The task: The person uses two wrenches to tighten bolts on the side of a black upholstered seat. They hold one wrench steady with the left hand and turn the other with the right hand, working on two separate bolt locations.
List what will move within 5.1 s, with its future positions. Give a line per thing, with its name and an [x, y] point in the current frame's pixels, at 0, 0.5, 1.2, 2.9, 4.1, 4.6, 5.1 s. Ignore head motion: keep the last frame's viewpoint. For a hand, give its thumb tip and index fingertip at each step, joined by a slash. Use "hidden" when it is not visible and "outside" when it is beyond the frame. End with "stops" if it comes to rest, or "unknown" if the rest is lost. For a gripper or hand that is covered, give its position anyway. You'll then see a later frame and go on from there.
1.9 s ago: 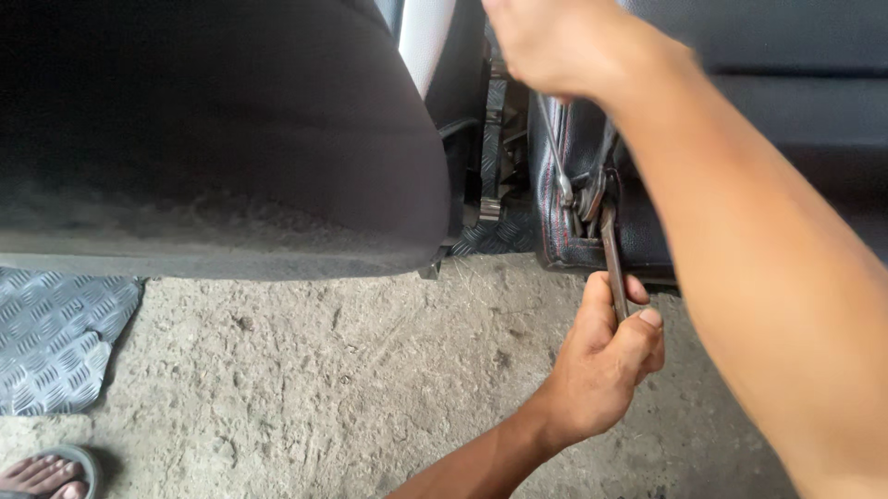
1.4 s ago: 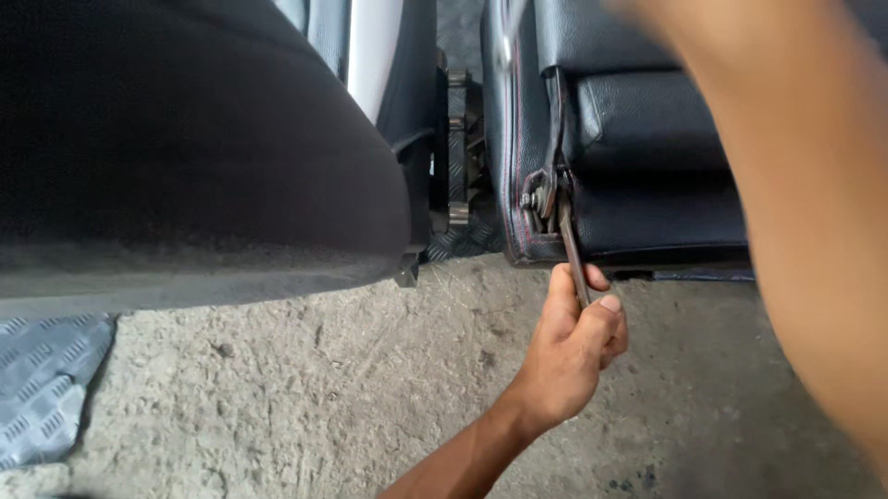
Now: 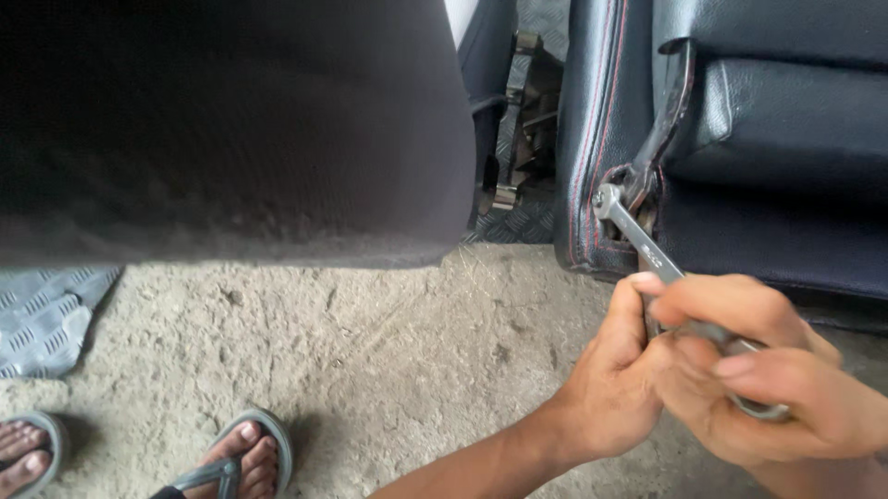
silver combination wrench: [666, 270] [610, 92] [749, 191] hidden [695, 172] [562, 114] hidden
left hand: [683, 328]/[681, 296] [673, 319]/[663, 303] [682, 328]/[671, 308] [673, 329]/[664, 311] [677, 324]/[669, 307] [677, 323]/[664, 310] [677, 341]/[665, 325]
right hand: [653, 324]/[722, 327] outside/[614, 42] [852, 228]/[846, 191] unknown

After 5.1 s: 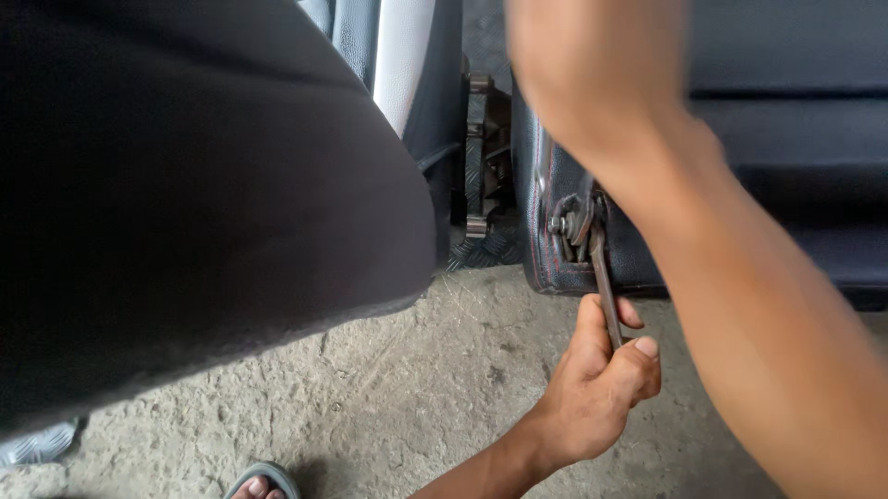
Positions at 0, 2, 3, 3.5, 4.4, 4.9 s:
silver combination wrench: hidden [563, 68] [648, 186] [643, 181] [636, 172] [535, 159]
right hand: outside/[549, 37] outside/[635, 20] [742, 115]/[726, 111] unknown

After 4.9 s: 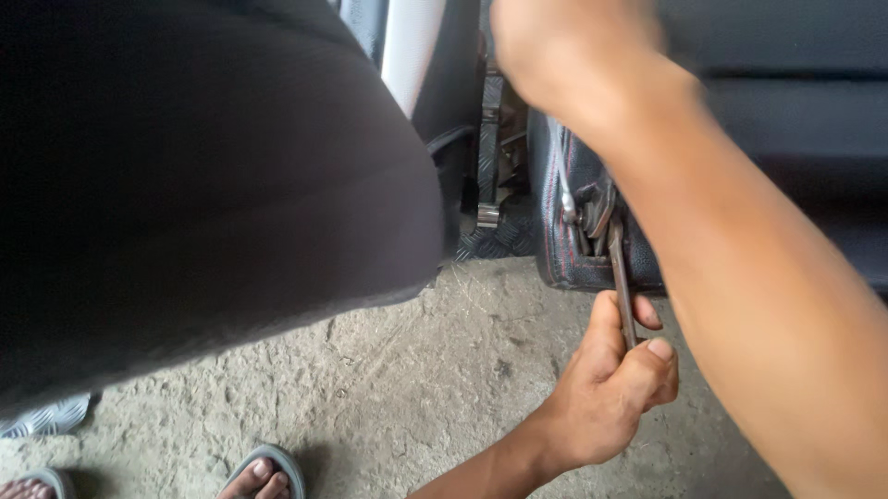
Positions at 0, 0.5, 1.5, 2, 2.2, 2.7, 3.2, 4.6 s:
silver combination wrench: [556, 143] [509, 83] [593, 374] [616, 340] [644, 331] [700, 336] [695, 223] [559, 115]
dark rusty open-end wrench: [623, 288] [553, 369] [517, 377] [526, 379] stops
left hand: [656, 353]/[650, 331] [565, 411]/[558, 398] [512, 389]/[503, 363] [529, 216]/[524, 176] [533, 201]/[535, 177] [539, 188]/[541, 176] [569, 220]/[524, 159] [574, 223]/[534, 159]
right hand: [520, 8]/[525, 20] [557, 34]/[559, 31] [573, 373]/[578, 369] [596, 339]/[600, 333] [617, 324]/[618, 320] [655, 324]/[646, 311] [820, 278]/[782, 278] outside/[604, 61]

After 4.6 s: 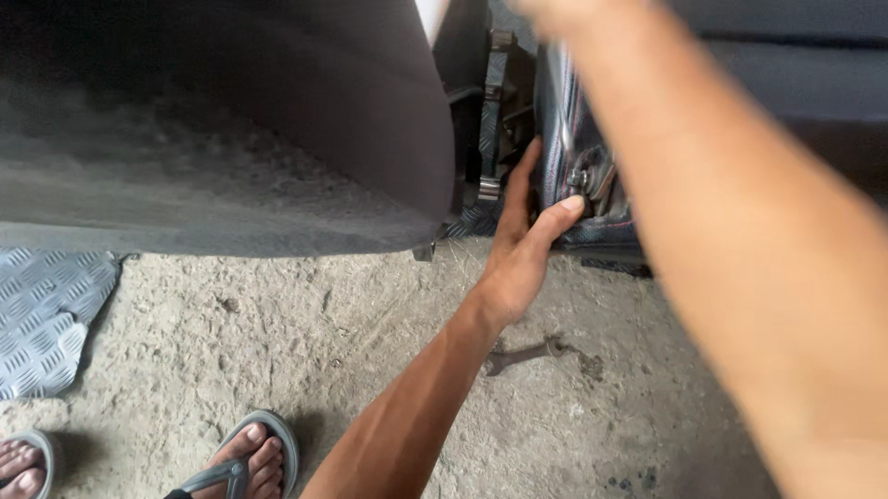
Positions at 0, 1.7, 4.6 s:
silver combination wrench: [566, 90] [639, 85] [603, 59]
right hand: outside/[613, 36] outside outside

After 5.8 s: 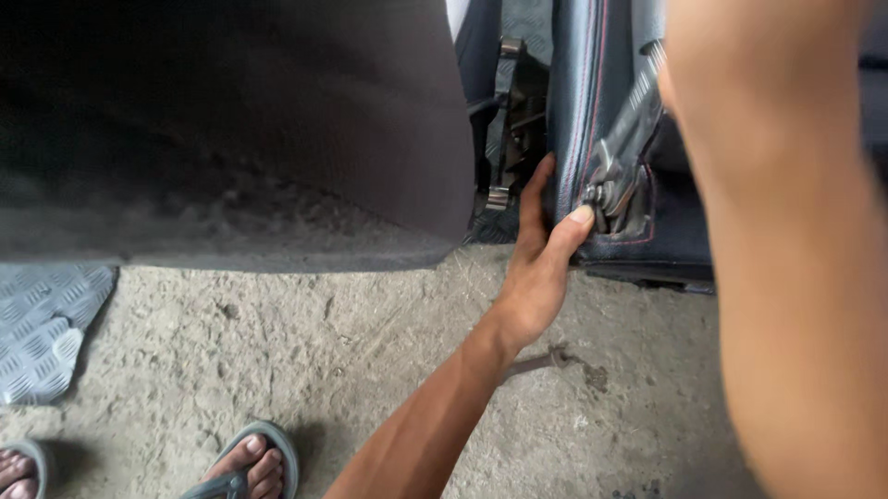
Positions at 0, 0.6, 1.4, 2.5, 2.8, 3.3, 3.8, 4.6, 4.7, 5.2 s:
silver combination wrench: [645, 83] [677, 144] [762, 262] hidden hidden hidden hidden [700, 446] [703, 449] [797, 449]
dark rusty open-end wrench: [526, 366] [526, 366] [526, 366] [526, 366] [526, 366] [526, 366] [526, 366] [453, 369] [458, 367] [544, 404]
left hand: [584, 211]/[549, 160] [588, 211]/[546, 159] [580, 218]/[530, 159] [467, 345]/[468, 339] [682, 429]/[646, 433] [870, 279]/outside [819, 382]/[846, 357] [457, 378]/[446, 360] [464, 378]/[453, 356] [543, 410]/[532, 387]
right hand: outside/[716, 19] [811, 40]/[761, 96] [691, 144]/[679, 131] outside outside outside outside [622, 390]/[628, 367] [624, 393]/[633, 367] [838, 391]/[825, 374]

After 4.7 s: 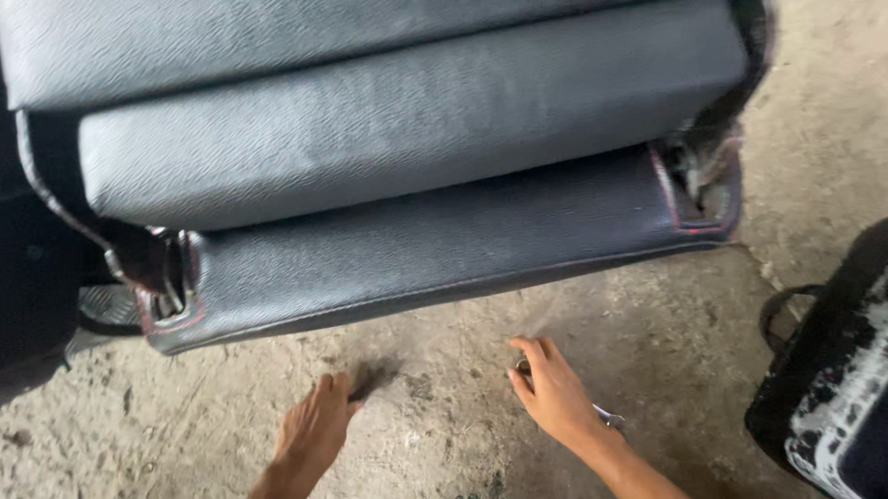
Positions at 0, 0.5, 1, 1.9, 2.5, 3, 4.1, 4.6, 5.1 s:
silver combination wrench: [591, 408] [649, 394] [864, 44] [801, 206] [776, 103] [757, 74] hidden hidden hidden
dark rusty open-end wrench: [358, 391] [454, 400] [461, 400] [503, 401] [503, 401] [503, 401] hidden [453, 395] [467, 395]
left hand: [360, 403]/[345, 384] [451, 408]/[438, 388] [570, 402]/[568, 366] [678, 3]/outside [673, 0]/outside [663, 5]/[630, 15] [489, 385]/[471, 360] [450, 412]/[441, 386] [476, 370]/[475, 401]
right hand: [512, 373]/[517, 344] [675, 326]/[662, 312] outside outside outside/[874, 75] outside/[839, 22] unknown

